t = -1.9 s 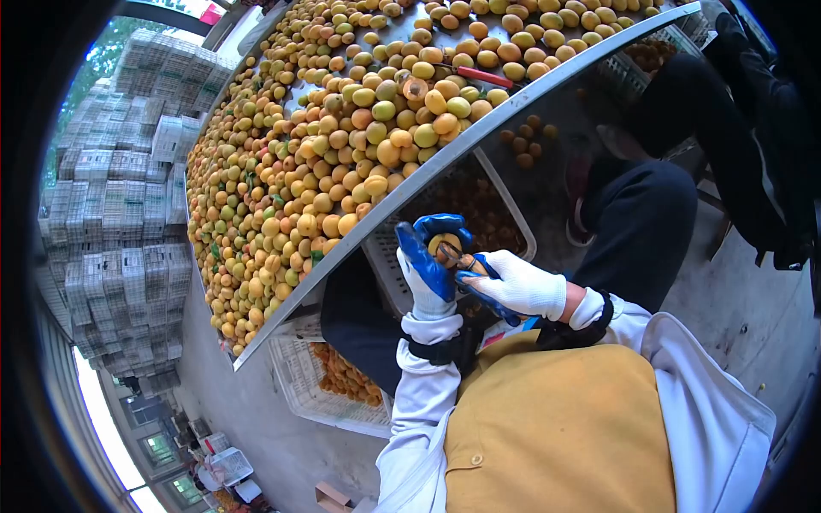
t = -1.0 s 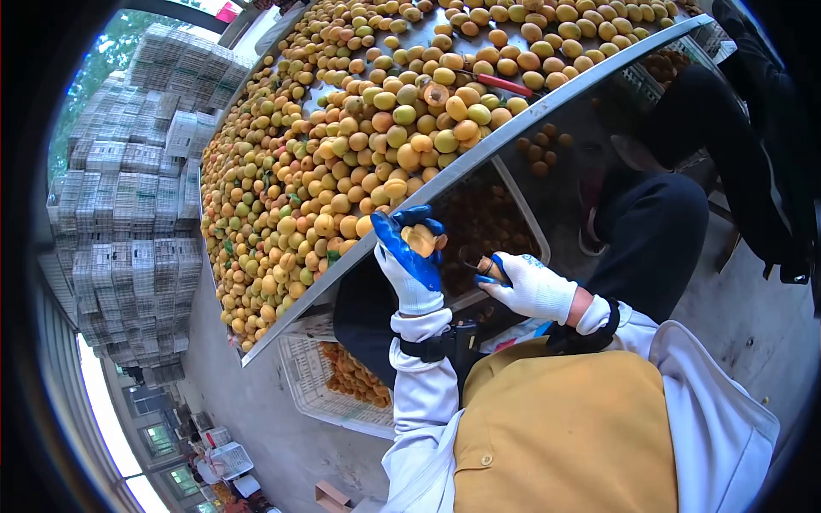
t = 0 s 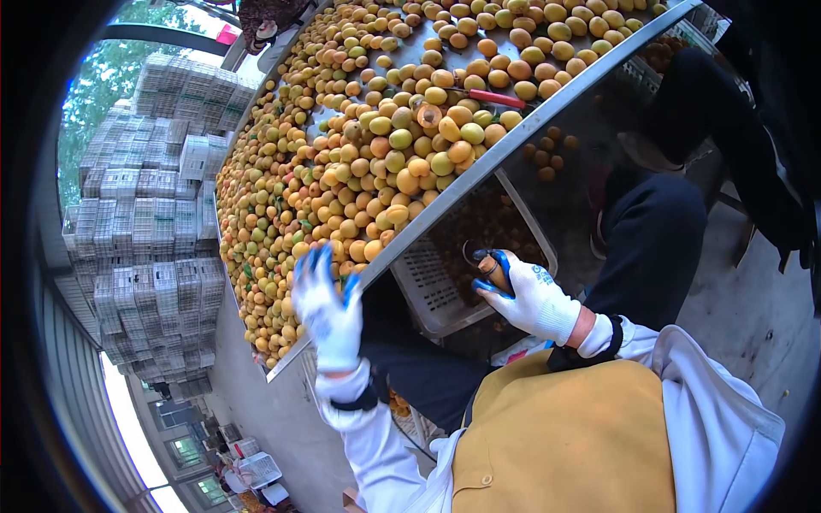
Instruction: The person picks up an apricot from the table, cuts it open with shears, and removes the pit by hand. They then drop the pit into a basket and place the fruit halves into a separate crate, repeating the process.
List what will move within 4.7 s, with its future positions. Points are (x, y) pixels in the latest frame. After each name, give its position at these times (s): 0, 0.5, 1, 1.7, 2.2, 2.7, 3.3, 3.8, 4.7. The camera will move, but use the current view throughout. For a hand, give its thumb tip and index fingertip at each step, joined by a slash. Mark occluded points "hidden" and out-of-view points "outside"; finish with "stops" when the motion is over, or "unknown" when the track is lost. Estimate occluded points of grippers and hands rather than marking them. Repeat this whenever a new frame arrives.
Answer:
curved-blade cutting tool with wooden handle: (489, 265) (507, 252) (549, 215) (585, 172) (586, 169) (533, 215) (497, 278) (497, 282) (489, 300)
apricot half: hidden (411, 178) hidden hidden hidden (497, 244) (469, 263) (470, 268) (461, 274)
left hand: (355, 275)/(329, 244) (398, 170)/(394, 153) (421, 233)/(419, 224) (536, 257)/(538, 253) (555, 265)/(556, 265) (478, 246)/(499, 232) (444, 257)/(475, 242) (442, 258)/(478, 251) (435, 245)/(470, 265)
right hand: (480, 290)/(486, 258) (499, 278)/(505, 254) (537, 226)/(528, 222) (581, 179)/(569, 177) (579, 174)/(567, 172) (526, 235)/(522, 221) (492, 299)/(498, 288) (488, 299)/(487, 284) (488, 305)/(492, 323)

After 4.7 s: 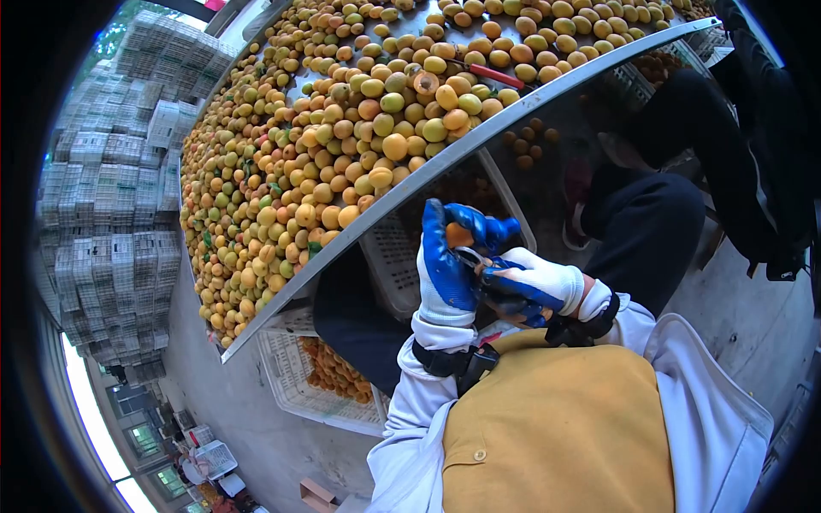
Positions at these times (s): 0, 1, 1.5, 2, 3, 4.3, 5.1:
curved-blade cutting tool with wooden handle: (485, 267) (508, 225) (507, 224) (481, 246) (491, 239) (487, 258) (482, 277)
apricot half: (455, 119) (455, 119) (408, 159) (454, 231) (444, 229) (462, 238) (451, 234)
left hand: (432, 204)/(469, 227) (468, 123)/(441, 106) (394, 144)/(405, 121) (423, 207)/(461, 205) (416, 221)/(451, 214) (454, 208)/(475, 238) (428, 209)/(459, 218)
right hand: (485, 271)/(486, 293) (501, 249)/(504, 227) (501, 248)/(503, 227) (476, 267)/(475, 257) (482, 263)/(487, 247) (480, 280)/(487, 277) (480, 297)/(475, 300)

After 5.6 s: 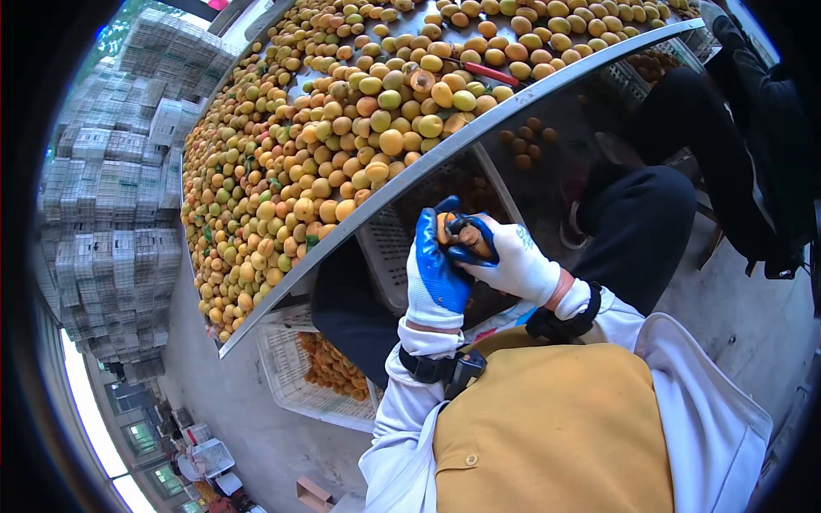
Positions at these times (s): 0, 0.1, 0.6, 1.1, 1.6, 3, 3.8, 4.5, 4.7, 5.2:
curved-blade cutting tool with wooden handle: (470, 235) (469, 236) (467, 248) (478, 230) (493, 225) (470, 242) (469, 252) (469, 270) (467, 278) (470, 231)
apricot half: (391, 142) (391, 142) (391, 142) (391, 142) hidden (443, 217) (449, 230) (444, 251) (444, 250) (424, 230)
left hand: (421, 216)/(453, 203) (427, 218)/(461, 206) (430, 228)/(462, 219) (268, 331)/(263, 321) (407, 154)/(392, 122) (408, 206)/(448, 198) (419, 211)/(453, 222) (406, 215)/(455, 238) (413, 208)/(446, 246) (381, 218)/(421, 195)
right hand: (455, 264)/(459, 226) (459, 262)/(462, 227) (459, 270)/(463, 245) (470, 250)/(476, 228) (481, 244)/(494, 227) (463, 267)/(462, 240) (461, 271)/(460, 265) (465, 287)/(472, 302) (464, 288)/(461, 299) (452, 261)/(455, 235)

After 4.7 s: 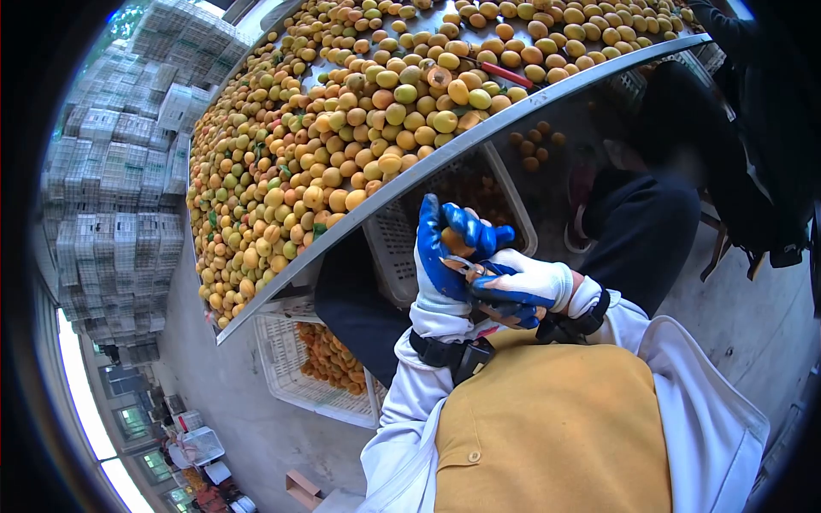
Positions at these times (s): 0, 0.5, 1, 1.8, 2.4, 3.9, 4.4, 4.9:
curved-blade cutting tool with wooden handle: (476, 271) (482, 225) (479, 229) (505, 214) (513, 204) (485, 229) (479, 230) (470, 247)
apricot half: (455, 241) (436, 221) (432, 235) hidden hidden hidden hidden hidden
apricot half: (458, 91) (458, 91) (458, 91) (458, 91) (414, 110) (467, 207) (466, 208) (448, 228)
left hand: (427, 198)/(459, 237) (394, 207)/(435, 187) (410, 213)/(429, 201) (458, 107)/(439, 76) (425, 118)/(413, 90) (447, 201)/(470, 192) (443, 201)/(467, 193) (428, 206)/(457, 215)
right hand: (473, 279)/(469, 291) (462, 253)/(466, 228) (461, 258)/(464, 229) (499, 238)/(500, 210) (506, 226)/(510, 197) (473, 242)/(465, 236) (468, 248)/(468, 238) (460, 256)/(450, 254)

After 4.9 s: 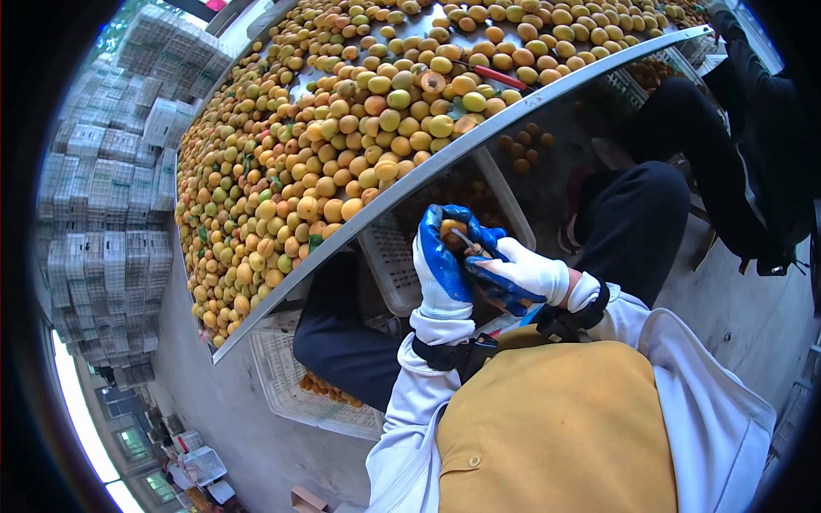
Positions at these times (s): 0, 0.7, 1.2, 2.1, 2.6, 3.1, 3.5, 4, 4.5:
curved-blade cutting tool with wooden handle: (476, 251) (470, 248) (472, 259) (470, 240) (504, 214) (505, 210) (488, 226) (487, 228) (485, 238)
apricot half: (432, 82) (432, 82) (432, 82) (432, 82) (408, 95) (373, 116) (417, 178) (468, 205) (471, 215)
left hand: (432, 211)/(461, 219) (428, 210)/(462, 212) (429, 215)/(457, 217) (309, 246)/(293, 229) (443, 83)/(420, 69) (349, 110)/(374, 92) (386, 170)/(409, 148) (445, 186)/(475, 184) (450, 188)/(476, 201)
right hand: (467, 261)/(455, 259) (460, 260)/(454, 268) (461, 274)/(451, 262) (468, 263)/(473, 246) (502, 234)/(502, 219) (499, 230)/(505, 210) (483, 250)/(486, 227) (479, 247)/(487, 230) (479, 254)/(479, 241)

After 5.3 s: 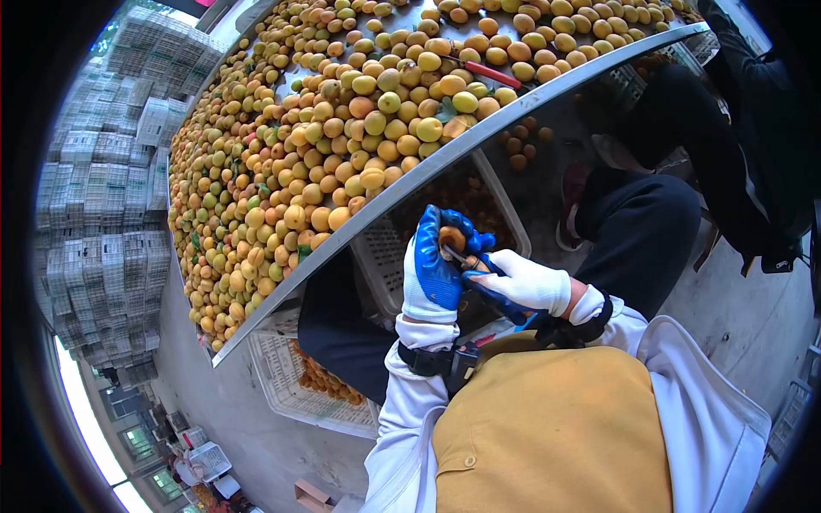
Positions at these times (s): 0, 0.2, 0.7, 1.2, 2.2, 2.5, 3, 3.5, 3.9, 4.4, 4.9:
curved-blade cutting tool with wooden handle: (473, 263) (472, 269) (477, 231) (475, 233) (488, 228) (484, 228) (476, 239) (467, 254) (469, 253) (466, 260) (467, 275)
apricot half: (450, 240) (431, 227) (462, 217) (399, 233) hidden hidden hidden hidden hidden hidden hidden
apricot half: hidden hidden hidden hidden hidden hidden (358, 164) (405, 233) (427, 238) (445, 240) (452, 247)
left hand: (426, 214)/(457, 221) (397, 209)/(429, 202) (441, 219)/(464, 201) (376, 233)/(396, 210) (354, 123)/(354, 95) (361, 142)/(352, 115) (357, 181)/(359, 144) (388, 240)/(403, 206) (402, 229)/(433, 216) (421, 230)/(451, 222) (435, 225)/(463, 240)
right hand: (466, 280)/(468, 285) (468, 283)/(473, 294) (459, 261)/(467, 214) (460, 265)/(464, 230) (479, 251)/(484, 223) (476, 252)/(482, 225) (470, 266)/(472, 236) (464, 279)/(465, 255) (465, 278)/(469, 259) (458, 282)/(453, 266) (466, 282)/(473, 303)

